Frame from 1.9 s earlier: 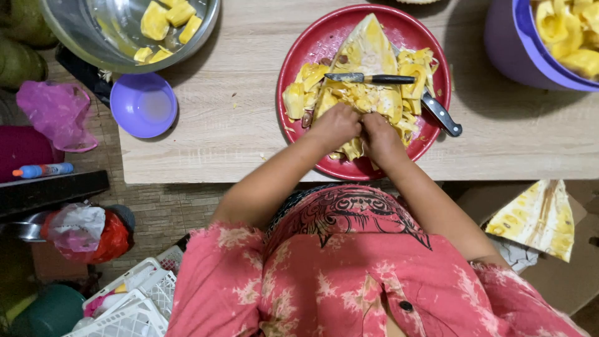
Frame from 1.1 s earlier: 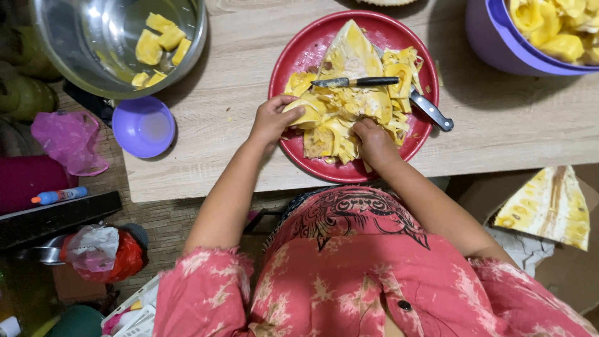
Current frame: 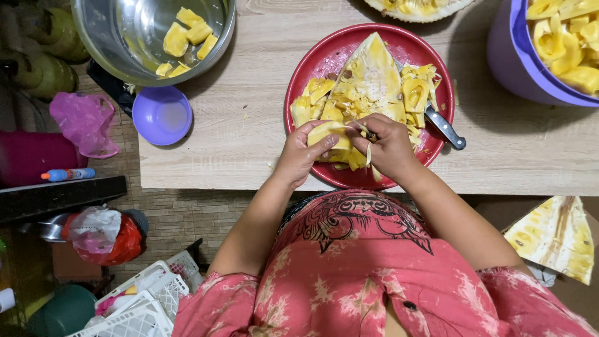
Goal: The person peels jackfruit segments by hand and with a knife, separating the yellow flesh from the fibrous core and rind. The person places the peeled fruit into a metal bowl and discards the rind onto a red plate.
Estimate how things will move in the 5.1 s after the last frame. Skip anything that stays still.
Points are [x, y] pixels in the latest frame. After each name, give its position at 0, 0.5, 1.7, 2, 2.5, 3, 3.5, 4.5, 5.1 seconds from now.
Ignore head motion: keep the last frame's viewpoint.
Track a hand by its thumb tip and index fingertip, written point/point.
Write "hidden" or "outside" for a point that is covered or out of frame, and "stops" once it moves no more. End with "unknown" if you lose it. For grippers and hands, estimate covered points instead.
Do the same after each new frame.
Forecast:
small black-handled paring knife: [365, 133] [435, 99] [364, 141] [363, 141] [372, 142] [385, 140] [448, 114] [386, 90] [369, 93]
yellow jackfruit pod: [329, 135] [357, 138] [372, 138] [369, 139] [378, 143] [384, 130] [358, 127] [156, 16] [156, 16]
left hand: [338, 137]/[333, 122] [341, 151]/[343, 128] [361, 145]/[342, 133] [357, 145]/[341, 133] [366, 151]/[352, 138] [346, 147]/[358, 106] [344, 134]/[344, 116] [351, 135]/[330, 100] [353, 124]/[331, 102]
right hand: [349, 136]/[350, 128] [422, 101]/[431, 80] [372, 148]/[369, 123] [374, 141]/[369, 122] [375, 139]/[369, 116] [385, 144]/[375, 124] [453, 101]/[450, 94] [388, 106]/[391, 77] [361, 111]/[358, 106]

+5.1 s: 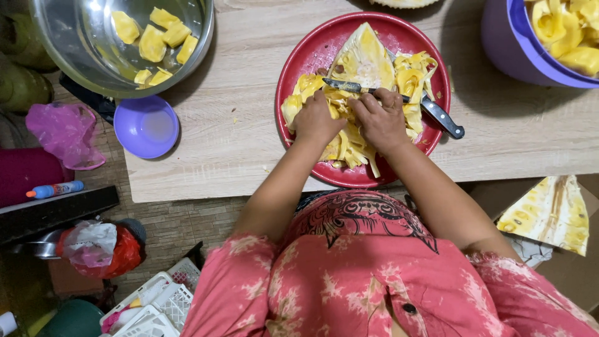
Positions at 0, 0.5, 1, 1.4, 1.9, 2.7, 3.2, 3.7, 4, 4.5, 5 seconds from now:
long yellow jackfruit pod: hidden hidden [286, 114] [305, 131] [329, 140] [346, 156] [346, 153] [312, 157] [322, 143] [300, 137] [331, 136]
broad yellow jackfruit pod: hidden hidden hidden hidden [348, 136] [368, 151] [373, 157] [425, 126] [417, 134] [430, 138] [423, 135]
left hand: [347, 121]/[323, 100] [335, 121]/[319, 102] [283, 106]/[286, 95] [294, 124]/[298, 107] [337, 152]/[320, 120] [356, 173]/[342, 124] [346, 165]/[340, 126] [299, 145]/[323, 135] [301, 137]/[320, 122] [287, 126]/[321, 131] [313, 114]/[353, 121]
right hand: [356, 109]/[352, 103] [356, 105]/[358, 104] [354, 105]/[355, 100] [324, 150]/[331, 128] [346, 148]/[350, 134] [355, 160]/[357, 149] [370, 153]/[365, 149] [419, 131]/[430, 131] [404, 142]/[424, 133] [417, 135]/[428, 137] [344, 154]/[345, 139]

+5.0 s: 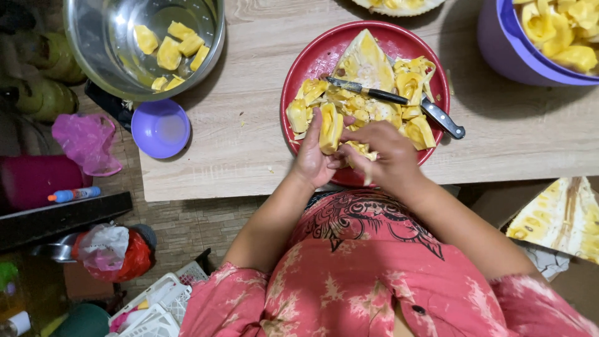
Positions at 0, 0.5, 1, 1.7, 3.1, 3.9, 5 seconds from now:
long yellow jackfruit pod: [328, 128] [331, 130] [346, 139] [342, 146] [247, 97] [157, 14] [157, 14]
left hand: [313, 111]/[352, 119] [316, 119]/[344, 118] [337, 120]/[367, 129] [339, 128]/[364, 146] [243, 92]/[255, 90] [368, 134]/[375, 121] [394, 148]/[397, 136]
right hand: [342, 147]/[342, 132] [335, 144]/[337, 142] [387, 110]/[386, 113] [419, 97]/[416, 94] [448, 31]/[435, 15] [400, 148]/[402, 140] [397, 148]/[400, 140]

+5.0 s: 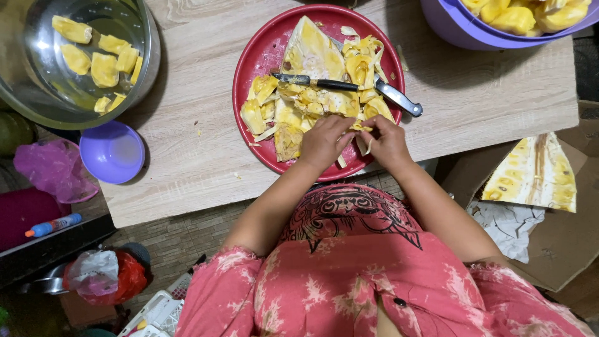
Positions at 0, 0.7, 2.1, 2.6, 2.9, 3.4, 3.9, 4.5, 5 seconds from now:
narrow yellow jackfruit pod: hidden hidden hidden hidden hidden hidden hidden [393, 115] [350, 136]
left hand: [353, 135]/[354, 121] [354, 134]/[355, 132] [345, 135]/[347, 134] [341, 133]/[341, 132] [344, 131]/[343, 131] [341, 132]/[341, 133] [341, 136]/[341, 138] [338, 136]/[337, 140] [337, 124]/[336, 111]
right hand: [359, 132]/[360, 124] [365, 136]/[370, 129] [360, 129]/[366, 116] [364, 124]/[361, 121] [369, 115]/[369, 112] [357, 131]/[354, 123] [365, 131]/[356, 118] [380, 126]/[377, 102] [348, 118]/[351, 114]

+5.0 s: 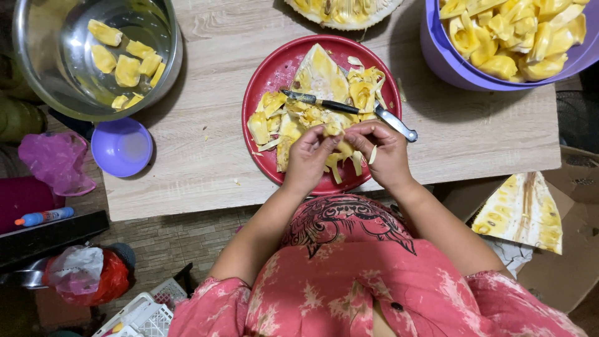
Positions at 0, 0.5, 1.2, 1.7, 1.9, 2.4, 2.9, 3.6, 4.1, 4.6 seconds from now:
small black-handled paring knife: [319, 102] [319, 102] [319, 102] [319, 102] [319, 102] [319, 102] [319, 102] [319, 102] [327, 109] [292, 171]
broad yellow jackfruit pod: [382, 133] [382, 133] [382, 133] [382, 133] [382, 133] [378, 133] [359, 146] [298, 146] [286, 160] [276, 154]
narrow yellow jackfruit pod: [343, 145] [334, 149] [313, 150] [261, 129] [125, 56] [126, 38] stops
left hand: [335, 140]/[335, 129] [334, 144]/[331, 142] [309, 138]/[318, 138] [271, 125]/[266, 122] [134, 62]/[122, 66] [230, 64]/[215, 49] [364, 168]/[362, 151] [298, 153]/[299, 134] [295, 172]/[282, 142] [284, 165]/[273, 133]
right hand: [345, 134]/[348, 132] [343, 136]/[339, 137] [335, 142]/[335, 131] [376, 111]/[365, 79] [392, 109]/[394, 90] [377, 146]/[384, 121] [366, 158]/[380, 124] [389, 115]/[390, 102] [333, 117]/[332, 105] [300, 174]/[283, 134]

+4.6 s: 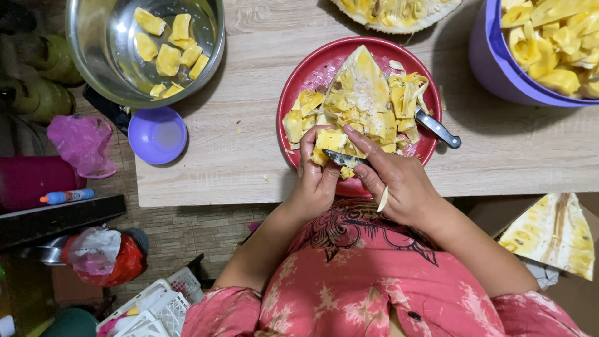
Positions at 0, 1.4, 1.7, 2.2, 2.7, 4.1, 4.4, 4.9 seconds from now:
small black-handled paring knife: [356, 163] [405, 116] [387, 137] [413, 135] [377, 160] [354, 146] [366, 138] [420, 116]
broad yellow jackfruit pod: [329, 146] [338, 145] [352, 130] [359, 141] [340, 145] [352, 156] [363, 155] [364, 158]
left hand: [336, 158]/[325, 126] [310, 140]/[347, 122] [312, 135]/[340, 112] [359, 155]/[347, 115] [324, 137]/[340, 109] [330, 148]/[345, 146] [343, 142]/[354, 154] [351, 129]/[376, 144]
right hand: [356, 168]/[342, 127] [400, 115]/[420, 97] [348, 164]/[368, 128] [371, 139]/[377, 125] [381, 163]/[370, 130] [364, 156]/[355, 130] [377, 149]/[367, 128] [408, 113]/[413, 117]

